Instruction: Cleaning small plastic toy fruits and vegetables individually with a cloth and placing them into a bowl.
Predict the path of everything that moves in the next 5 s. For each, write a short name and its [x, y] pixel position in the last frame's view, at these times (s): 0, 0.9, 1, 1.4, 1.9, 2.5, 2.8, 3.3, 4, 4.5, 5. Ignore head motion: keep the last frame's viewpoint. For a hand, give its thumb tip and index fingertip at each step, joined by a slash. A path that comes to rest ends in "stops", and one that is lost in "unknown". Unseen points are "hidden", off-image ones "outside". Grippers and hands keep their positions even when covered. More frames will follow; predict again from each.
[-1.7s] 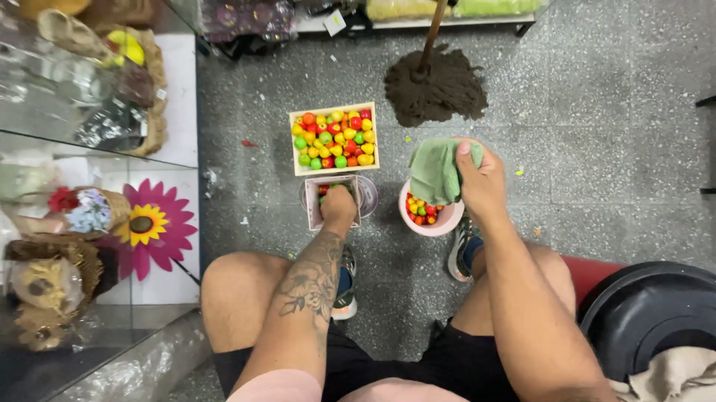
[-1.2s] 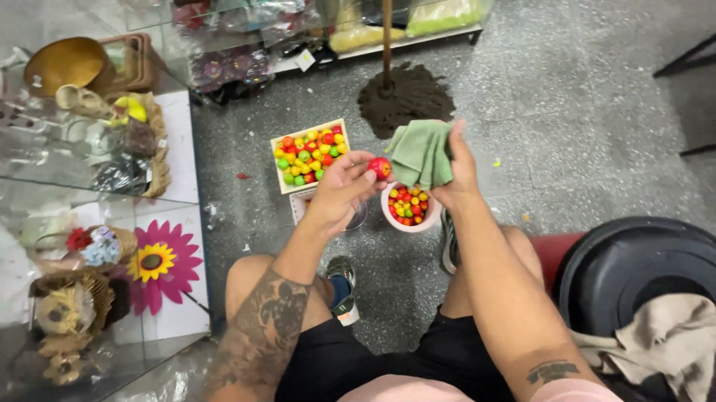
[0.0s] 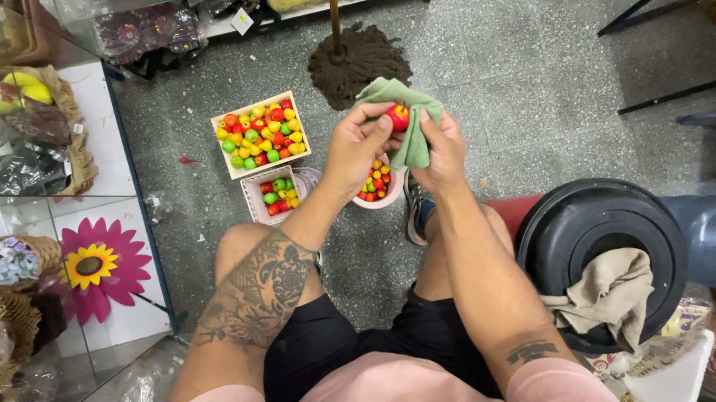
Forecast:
green cleaning cloth: [409, 121] [392, 112] [400, 119] [402, 125] [390, 131] [384, 130] [384, 134] [381, 133] [389, 138] [385, 133] [396, 129]
red toy apple: [397, 116] [390, 114] [393, 115] [397, 118] [393, 116] [393, 116] [393, 121] [391, 117] [379, 129] stops
left hand: [389, 120]/[391, 106] [393, 128]/[384, 95] [393, 127]/[385, 96] [395, 128]/[394, 98] [388, 128]/[385, 96] [423, 185]/[385, 172] [451, 197]/[422, 199] [492, 244]/[493, 286] [368, 126]/[367, 121] [367, 123]/[370, 113] [384, 138]/[371, 110]
right hand: [419, 109]/[414, 104] [409, 108]/[400, 106] [418, 106]/[409, 105] [421, 107]/[409, 101] [397, 125]/[401, 98] [405, 115]/[404, 92] [404, 120]/[404, 98] [402, 118]/[403, 95] [392, 108]/[391, 99] [385, 113]/[387, 107] [387, 112]/[389, 117]

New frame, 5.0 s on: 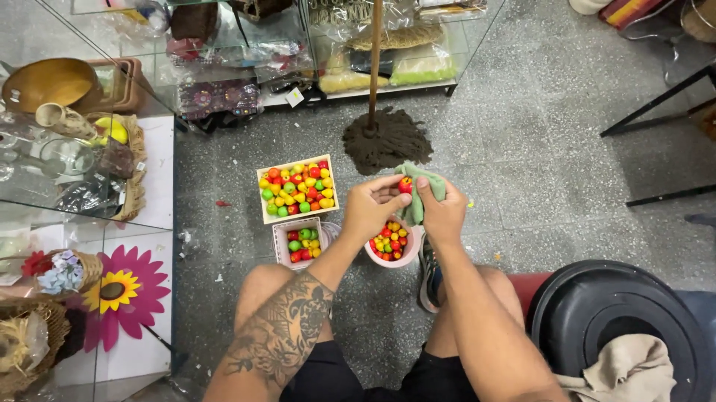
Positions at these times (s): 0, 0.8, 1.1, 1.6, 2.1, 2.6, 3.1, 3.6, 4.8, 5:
left hand: [410, 196]/[400, 172] [400, 187]/[395, 166] [404, 190]/[400, 169] [404, 192]/[405, 174] [401, 188]/[403, 168] [409, 198]/[404, 174] [407, 192]/[405, 170] [411, 200]/[414, 180] [402, 185]/[404, 170] [403, 185]/[406, 166]
right hand: [414, 175]/[415, 180] [409, 180]/[412, 164] [434, 170]/[422, 161] [463, 171]/[442, 163] [413, 189]/[417, 161] [415, 179]/[416, 163] [409, 183]/[415, 163] [418, 176]/[420, 165] [415, 183]/[415, 164] [411, 180]/[416, 165]

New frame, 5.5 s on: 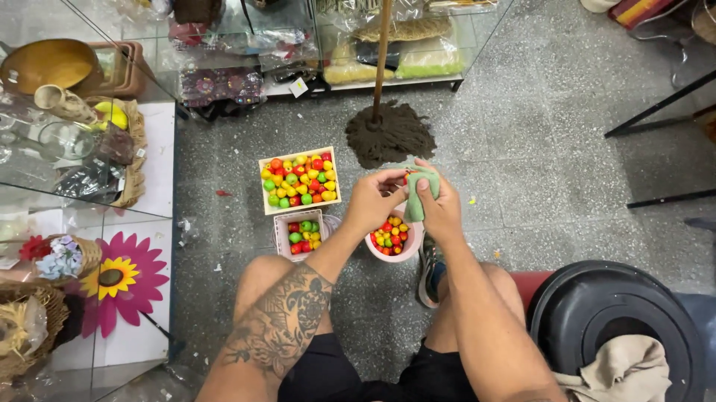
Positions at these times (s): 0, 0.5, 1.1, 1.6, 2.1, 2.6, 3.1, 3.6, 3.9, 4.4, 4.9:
green cleaning cloth: [418, 193] [421, 191] [427, 192] [419, 186] [425, 190] [425, 191] [416, 193] [432, 194] [452, 190] [456, 184] [427, 199]
red toy apple: [406, 178] [407, 178] [414, 183] [412, 177] [412, 185] [410, 183] [409, 178] [418, 199] [408, 212] hidden hidden
left hand: [413, 190]/[407, 170] [407, 184]/[406, 168] [408, 186]/[413, 164] [407, 187]/[409, 165] [414, 193]/[412, 171] [404, 180]/[412, 179] [402, 182]/[407, 181] [417, 206]/[419, 185] [403, 221]/[407, 202] [373, 229]/[374, 213] [305, 238]/[302, 235]
right hand: [419, 177]/[414, 160] [422, 171]/[419, 180] [429, 170]/[427, 172] [419, 177]/[420, 162] [424, 172]/[426, 164] [427, 178]/[430, 164] [411, 188]/[420, 169] [431, 171]/[433, 166] [471, 169]/[469, 173] [492, 170]/[475, 169] [479, 174]/[419, 165]

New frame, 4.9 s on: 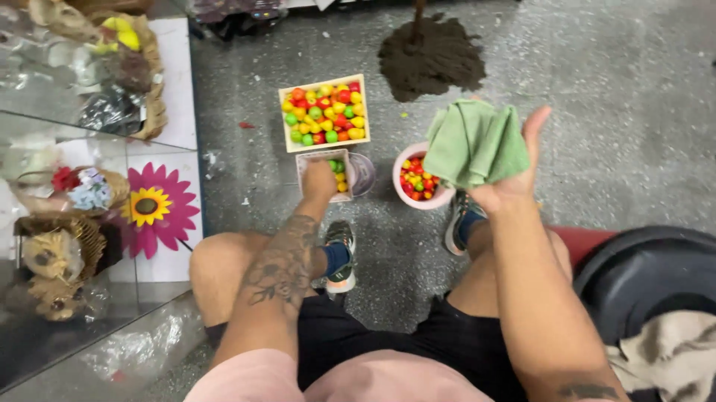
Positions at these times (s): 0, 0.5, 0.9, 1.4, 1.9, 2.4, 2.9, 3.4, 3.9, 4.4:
green cleaning cloth: [474, 143] [431, 152] [422, 149] [426, 143] [474, 151] [488, 161] [502, 148] [490, 138] [457, 122] [464, 123]
green toy apple: hidden hidden hidden [356, 153] [439, 164] [480, 139] [478, 127] [475, 130] [467, 130] [459, 131]
left hand: [330, 176]/[327, 173] [337, 174]/[331, 174] [332, 175]/[330, 173] [364, 165]/[359, 155] [438, 169]/[436, 146] [480, 149]/[476, 123] [474, 128]/[471, 108] [476, 131]/[473, 107] [458, 110]/[455, 90] [462, 126]/[456, 104]
right hand: [550, 114]/[469, 98] [478, 107]/[422, 111] [453, 110]/[420, 112] [431, 129]/[438, 121] [524, 128]/[491, 119] [518, 118]/[487, 115] [531, 120]/[503, 106] [505, 110]/[500, 103] [475, 105]/[455, 108] [485, 99]/[470, 108]

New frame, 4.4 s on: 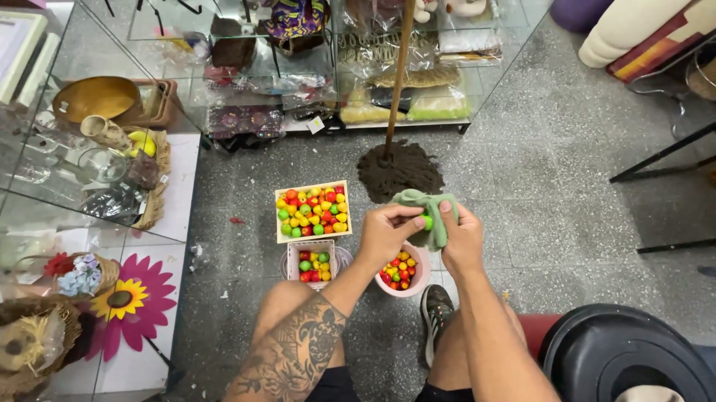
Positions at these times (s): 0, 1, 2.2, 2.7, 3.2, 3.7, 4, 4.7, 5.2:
green cleaning cloth: [430, 217] [437, 233] [463, 222] [451, 212] [450, 212] stops
green toy apple: [426, 222] [438, 221] [451, 219] [449, 217] [448, 212] [447, 207] [440, 213] stops
left hand: [428, 218]/[422, 203] [435, 219]/[443, 212] [441, 227]/[443, 207] [449, 229]/[447, 204] [437, 212]/[440, 200] [439, 210]/[445, 212] [433, 212]/[435, 218] [434, 210]/[435, 215] [439, 227]/[442, 209]
right hand: [442, 200]/[432, 206] [450, 206]/[443, 219] [472, 204]/[464, 220] [474, 215]/[456, 212] [448, 216]/[459, 197] [444, 222]/[460, 206] [448, 222]/[456, 213] [447, 220]/[452, 214] [441, 216]/[449, 205]

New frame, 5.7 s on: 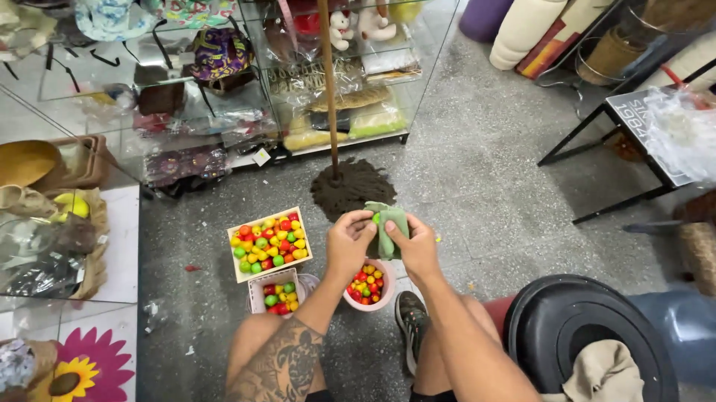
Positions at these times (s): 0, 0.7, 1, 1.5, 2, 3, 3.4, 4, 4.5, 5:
green cleaning cloth: [388, 227] [391, 223] [391, 223] [391, 222] [394, 226] [390, 223] [391, 223] [381, 225] [366, 236] [370, 359]
green toy apple: [377, 218] [382, 221] [380, 220] [379, 225] [381, 225] [378, 218] [380, 223] [374, 219] [360, 227] [365, 355]
left hand: [374, 225]/[371, 209] [377, 228]/[374, 212] [380, 229]/[374, 211] [376, 232]/[374, 214] [386, 235]/[378, 214] [376, 224]/[370, 206] [381, 232]/[377, 210] [377, 222]/[375, 207] [357, 238]/[354, 219] [359, 360]/[359, 347]
right hand: [384, 221]/[387, 216] [391, 216]/[387, 220] [388, 216]/[385, 222] [389, 219]/[393, 217] [398, 211]/[395, 225] [396, 212]/[387, 223] [396, 210]/[390, 228] [394, 209]/[378, 237] [363, 240]/[365, 219] [365, 381]/[380, 337]

